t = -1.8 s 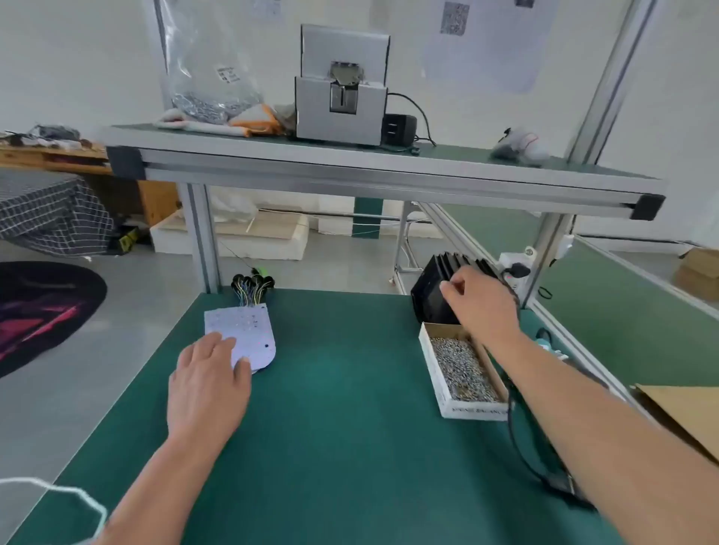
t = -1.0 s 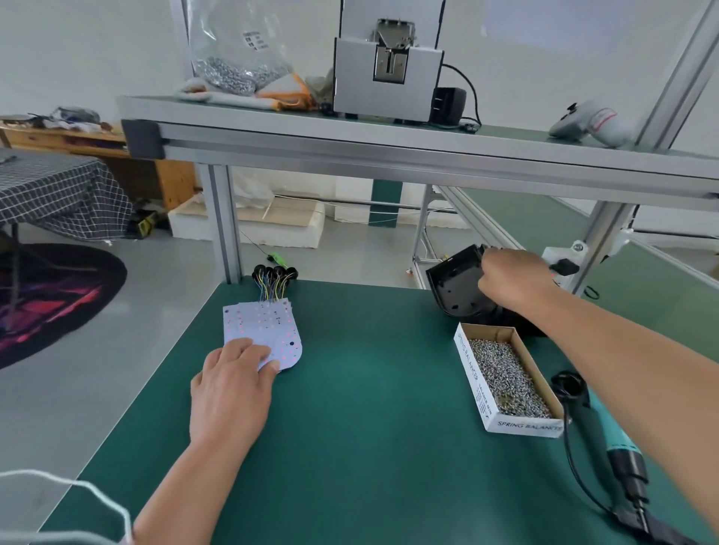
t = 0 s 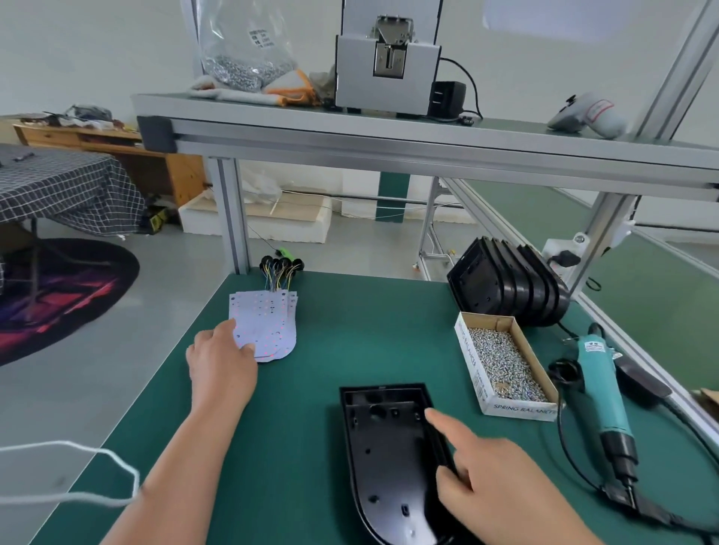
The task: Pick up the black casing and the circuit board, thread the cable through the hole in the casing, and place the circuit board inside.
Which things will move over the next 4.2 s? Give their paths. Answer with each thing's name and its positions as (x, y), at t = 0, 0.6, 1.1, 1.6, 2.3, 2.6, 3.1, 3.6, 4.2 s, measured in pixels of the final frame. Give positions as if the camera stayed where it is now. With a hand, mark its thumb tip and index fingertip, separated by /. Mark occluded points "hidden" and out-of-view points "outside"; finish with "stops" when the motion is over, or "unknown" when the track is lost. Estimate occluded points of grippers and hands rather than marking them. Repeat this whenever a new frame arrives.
white LED circuit board with cable: (264, 324) (293, 303) (350, 359) (336, 333) (294, 319) (292, 321) (287, 304) (334, 352) (346, 379)
left hand: (242, 347)/(228, 323) (262, 333)/(270, 313) (309, 358)/(319, 351) (318, 348)/(333, 337) (299, 333)/(292, 337) (298, 335)/(303, 335) (288, 324)/(304, 313) (322, 362)/(335, 345) (326, 378)/(343, 376)
right hand: (435, 460)/(422, 393) (395, 326)/(387, 325) (398, 326)/(385, 307) (386, 317)/(380, 328) (408, 328)/(377, 295) (387, 324)/(361, 321) (429, 280)/(422, 294) (513, 300)/(498, 316) (507, 316)/(492, 333)

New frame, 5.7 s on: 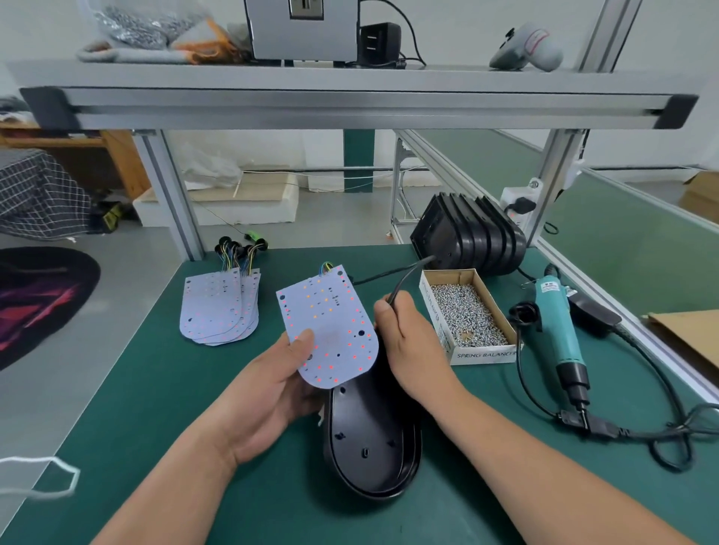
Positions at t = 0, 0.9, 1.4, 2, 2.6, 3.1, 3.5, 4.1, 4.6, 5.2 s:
black plastic casing: (373, 427) (356, 405) (334, 382) (442, 277) (423, 280) (423, 277) (386, 290) (379, 330) (396, 288) (381, 311)
white LED circuit board with cable: (328, 327) (307, 314) (290, 301) (314, 376) (316, 361) (316, 350) (288, 313) (310, 314) (319, 324) (290, 311)
left hand: (314, 331)/(341, 320) (296, 327)/(318, 320) (284, 317)/(314, 307) (294, 385)/(293, 395) (311, 365)/(314, 363) (297, 351)/(318, 341) (273, 319)/(302, 305) (303, 320)/(321, 305) (305, 330)/(324, 330) (271, 319)/(290, 305)
right hand: (380, 301)/(389, 322) (332, 391)/(360, 310) (304, 453)/(319, 347) (463, 303)/(447, 278) (444, 308)/(432, 282) (439, 310)/(433, 295) (419, 334)/(417, 327) (389, 359)/(365, 330) (415, 324)/(429, 326) (375, 345)/(383, 325)

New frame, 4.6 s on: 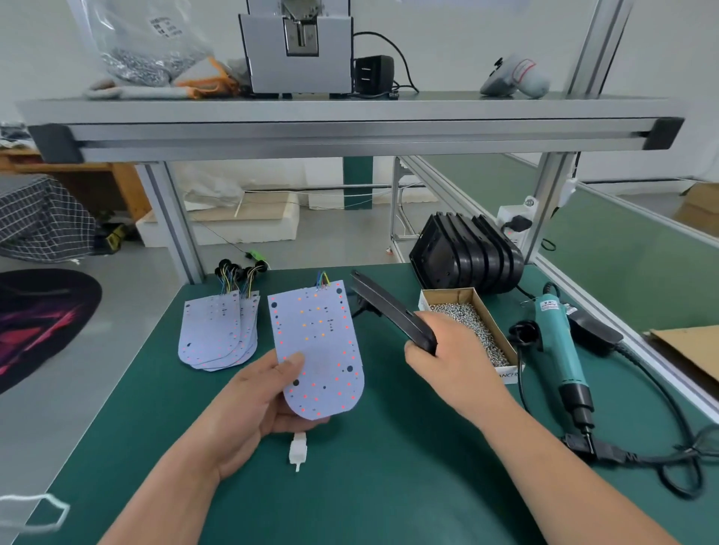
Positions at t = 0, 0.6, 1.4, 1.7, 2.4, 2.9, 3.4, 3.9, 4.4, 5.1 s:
black plastic casing: (393, 312) (379, 336) (371, 312) (371, 312) (348, 335) (337, 369) (333, 349) (337, 343) (337, 338) (340, 333)
white LED circuit board with cable: (317, 349) (288, 337) (401, 353) (394, 369) (369, 407) (386, 360) (374, 360) (368, 373) stops
left hand: (303, 355)/(322, 355) (268, 345)/(288, 330) (340, 356)/(360, 367) (331, 349)/(346, 350) (341, 359)/(328, 373) (323, 356)/(333, 329) (358, 372)/(334, 328) (345, 375)/(332, 319) (343, 360)/(322, 311) (318, 353)/(312, 360)
right hand: (414, 347)/(427, 349) (374, 369)/(381, 349) (420, 309)/(407, 319) (409, 313)/(405, 338) (373, 340)/(354, 357) (413, 326)/(406, 332) (397, 320)/(381, 323) (455, 282)/(446, 293) (449, 287)/(447, 308) (443, 289)/(441, 293)

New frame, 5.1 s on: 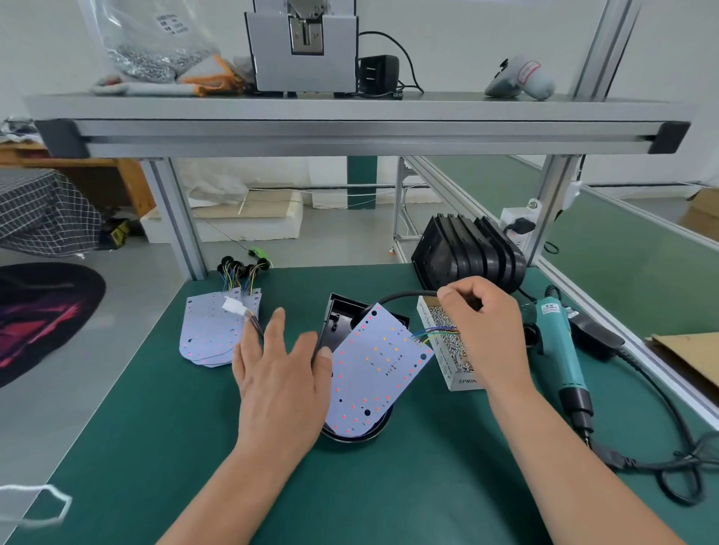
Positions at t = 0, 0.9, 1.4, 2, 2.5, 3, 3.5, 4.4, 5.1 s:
black plastic casing: (339, 331) (321, 334) (337, 342) (318, 343) (338, 366) (339, 347) (336, 346) (322, 344) (343, 339)
white LED circuit board with cable: (372, 371) (361, 370) (369, 376) (357, 366) (375, 368) (410, 393) (387, 416) (379, 425) (391, 413)
left hand: (318, 352)/(312, 358) (298, 348)/(311, 346) (329, 366)/(335, 329) (320, 358)/(318, 329) (327, 362)/(325, 336) (322, 347)/(306, 308) (351, 366)/(323, 303) (304, 343)/(314, 310) (306, 324)/(319, 310)
right hand: (443, 290)/(442, 294) (437, 299)/(432, 305) (434, 293)/(433, 299) (417, 265)/(414, 270) (416, 291)/(417, 290) (395, 298)/(392, 295) (340, 303)/(353, 310) (334, 336)/(320, 312) (334, 304)/(334, 303)

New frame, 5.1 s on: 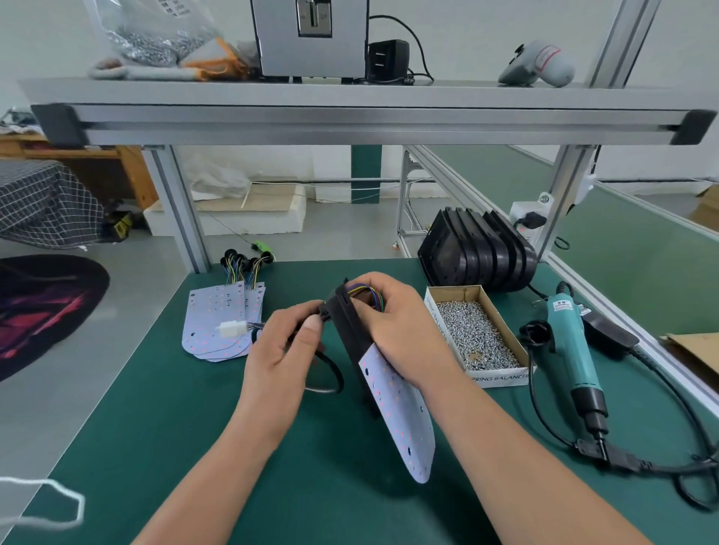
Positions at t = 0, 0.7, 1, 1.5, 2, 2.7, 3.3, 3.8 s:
black plastic casing: (352, 335) (334, 324) (330, 328) (337, 330) (343, 337) (350, 353) (351, 336) (364, 330)
white LED circuit board with cable: (399, 411) (387, 415) (388, 418) (393, 415) (398, 414) (406, 419) (389, 416) (391, 386)
left hand: (311, 319)/(325, 304) (347, 347)/(327, 302) (333, 344)/(323, 298) (341, 345)/(329, 297) (341, 340)/(329, 291) (314, 328)/(326, 308) (312, 333)/(322, 305) (318, 353)/(333, 346)
right hand: (341, 299)/(341, 297) (334, 317)/(340, 321) (325, 313)/(334, 322) (332, 315)/(335, 323) (338, 315)/(343, 320) (343, 321)/(334, 310) (368, 301)/(358, 319) (384, 301)/(377, 322)

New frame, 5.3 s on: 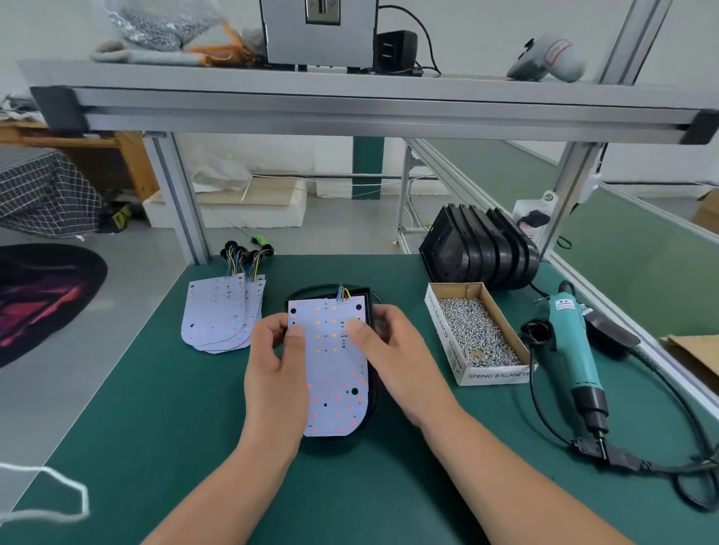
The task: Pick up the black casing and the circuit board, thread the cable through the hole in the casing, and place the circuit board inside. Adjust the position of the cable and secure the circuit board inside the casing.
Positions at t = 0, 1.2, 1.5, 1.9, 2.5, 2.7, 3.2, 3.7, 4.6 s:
black plastic casing: (333, 362) (373, 372) (371, 368) (358, 376) (345, 375) (351, 381) (348, 386) (349, 388) (338, 384)
white LED circuit board with cable: (329, 365) (373, 373) (373, 370) (358, 376) (348, 376) (356, 383) (350, 386) (352, 387) (342, 386)
left hand: (292, 325)/(299, 321) (362, 380)/(355, 330) (359, 378)/(355, 329) (337, 339)/(337, 324) (325, 335)/(325, 324) (329, 336)/(336, 327) (329, 333)/(327, 316) (331, 335)/(327, 317) (319, 341)/(338, 342)
right hand: (350, 322)/(354, 315) (376, 311)/(376, 304) (368, 325)/(375, 305) (368, 324)/(363, 310) (386, 289)/(357, 307) (361, 341)/(338, 319) (367, 341)/(370, 355) (370, 350)/(357, 354) (379, 300)/(356, 308)

